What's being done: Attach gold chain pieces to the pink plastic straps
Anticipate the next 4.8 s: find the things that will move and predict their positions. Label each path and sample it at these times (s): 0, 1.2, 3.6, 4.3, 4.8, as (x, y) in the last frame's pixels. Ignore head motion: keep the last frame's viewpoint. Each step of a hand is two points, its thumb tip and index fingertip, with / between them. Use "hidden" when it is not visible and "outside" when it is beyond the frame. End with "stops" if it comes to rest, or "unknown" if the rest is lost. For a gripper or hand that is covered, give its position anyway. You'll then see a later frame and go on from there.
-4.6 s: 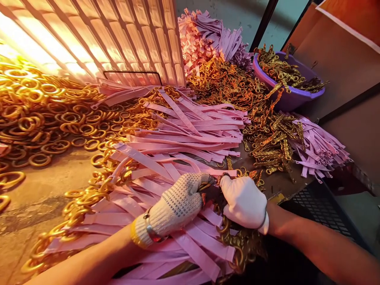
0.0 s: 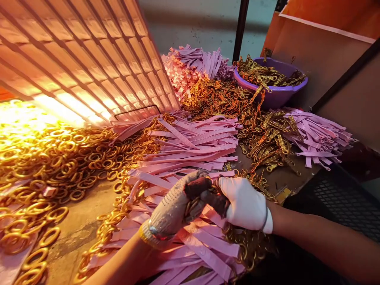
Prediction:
handful of gold rings: (194, 207) (205, 184) (208, 184) (205, 185) (204, 189)
gold chain piece: (216, 190) (227, 170) hidden hidden hidden
left hand: (214, 183)/(211, 188) (219, 164)/(215, 176) (212, 164)/(223, 171) (211, 164)/(215, 171) (217, 169)/(222, 160)
right hand: (214, 200)/(216, 197) (236, 178)/(229, 177) (269, 127)/(263, 125) (206, 172)/(206, 163) (214, 165)/(217, 158)

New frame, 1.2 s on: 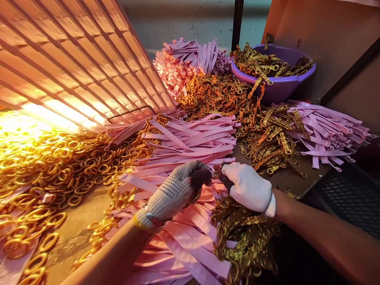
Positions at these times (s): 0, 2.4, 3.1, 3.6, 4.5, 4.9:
handful of gold rings: (195, 192) (198, 192) (194, 194) (193, 199) (184, 200) (190, 196)
gold chain piece: hidden hidden (195, 165) (200, 166) (187, 170) (204, 172)
left hand: (210, 170)/(207, 182) (203, 170)/(216, 177) (200, 171)/(208, 176) (206, 176)/(215, 165) (202, 177)/(206, 183) (204, 180)/(204, 181)
right hand: (231, 183)/(224, 182) (269, 124)/(263, 122) (195, 180)/(196, 168) (201, 173)/(208, 163) (188, 186)/(199, 171) (211, 181)/(213, 180)

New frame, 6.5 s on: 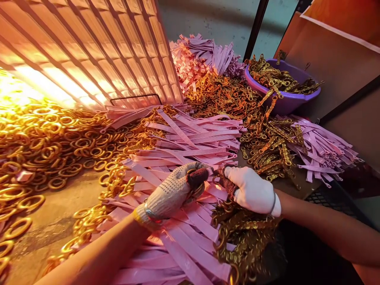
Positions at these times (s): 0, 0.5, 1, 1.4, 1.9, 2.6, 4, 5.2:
handful of gold rings: (193, 194) hidden hidden hidden (200, 208) (200, 208) (193, 196) hidden
gold chain piece: (222, 176) (220, 181) (222, 190) (224, 212) (248, 201) hidden hidden hidden
gold chain piece: hidden hidden hidden hidden hidden (221, 167) (214, 183) (238, 160)
left hand: (211, 171)/(205, 183) (213, 181)/(209, 190) (224, 194)/(218, 201) (218, 205)/(220, 215) (213, 180)/(226, 189) (217, 191)/(224, 173) (214, 169)/(205, 186) (224, 172)/(220, 172)
right hand: (228, 189)/(214, 181) (233, 192)/(224, 186) (237, 195)/(229, 187) (235, 217)/(226, 201) (273, 127)/(272, 124) (217, 174)/(212, 164) (220, 188)/(217, 187) (242, 163)/(240, 165)

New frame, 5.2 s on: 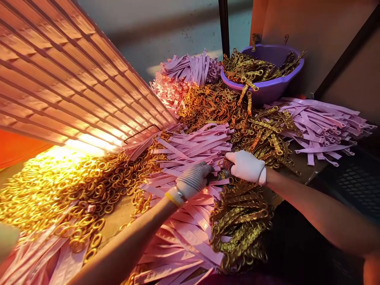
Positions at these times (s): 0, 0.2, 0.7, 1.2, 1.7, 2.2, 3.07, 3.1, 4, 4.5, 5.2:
gold chain piece: (226, 164) (224, 165) (213, 190) (213, 190) (220, 192) (217, 196) (240, 188) (240, 188) hidden hidden hidden
gold chain piece: hidden hidden hidden hidden hidden hidden hidden hidden (196, 191) (210, 184) (215, 218)
pink plastic strap: hidden (187, 166) (199, 185) (175, 181) stops
left hand: (217, 176)/(215, 177) (215, 177)/(217, 175) (203, 174)/(204, 178) (205, 182)/(208, 193) (212, 192)/(215, 201) (211, 189)/(214, 198) (202, 190)/(209, 185) (199, 187)/(208, 183) (207, 201)/(205, 183) (203, 202)/(205, 223) (203, 201)/(202, 211)
right hand: (230, 165)/(230, 167) (231, 168)/(229, 168) (227, 198)/(220, 198) (222, 191)/(213, 187) (230, 193)/(224, 188) (226, 192)/(221, 187) (235, 164)/(238, 163) (238, 149)/(241, 148) (181, 212)/(188, 197) (207, 195)/(201, 184) (224, 213)/(219, 205)

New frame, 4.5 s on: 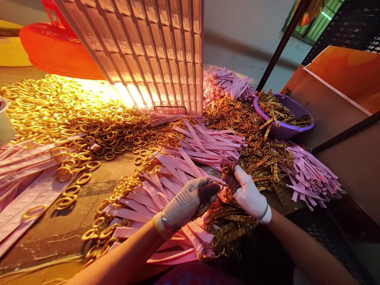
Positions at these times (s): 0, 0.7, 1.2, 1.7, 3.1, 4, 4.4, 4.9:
gold chain piece: (228, 174) (215, 205) (240, 166) (224, 178) (230, 200) hidden hidden hidden
gold chain piece: hidden hidden hidden hidden hidden (230, 166) (221, 176) (219, 186)
pink plastic strap: hidden hidden (195, 138) (192, 156) (191, 163) hidden hidden hidden
left hand: (221, 184)/(213, 201) (219, 184)/(210, 192) (223, 160)/(225, 160) (219, 165)/(215, 173) (211, 187)/(211, 184) (209, 179)/(208, 173) (209, 180)/(212, 176) (217, 188)/(209, 197)
right hand: (224, 181)/(220, 172) (223, 203)/(221, 196) (243, 171)/(237, 166) (232, 183)/(225, 179) (230, 189)/(231, 186) (226, 167)/(223, 163) (212, 182)/(216, 175) (220, 195)/(212, 190)

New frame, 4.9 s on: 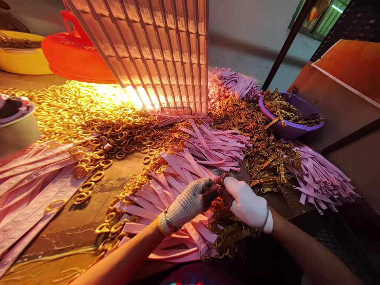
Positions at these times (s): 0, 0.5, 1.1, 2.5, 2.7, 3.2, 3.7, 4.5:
gold chain piece: (223, 186) (223, 189) (244, 167) (224, 194) (223, 202) (247, 197) (247, 197) hidden
gold chain piece: hidden hidden hidden hidden hidden hidden (268, 155) (250, 182)
pink plastic strap: hidden hidden (200, 141) (201, 173) (201, 173) (213, 183) (213, 183) hidden
left hand: (221, 187)/(213, 196) (223, 191)/(215, 198) (224, 165)/(220, 167) (223, 194)/(218, 202) (224, 195)/(222, 204) (204, 185)/(205, 184) (205, 208)/(209, 206) (217, 185)/(210, 196)
right hand: (225, 195)/(216, 190) (231, 197)/(224, 190) (245, 176)/(239, 169) (233, 198)/(231, 191) (229, 205)/(228, 198) (270, 168)/(267, 167) (268, 161)/(263, 159) (219, 187)/(223, 188)

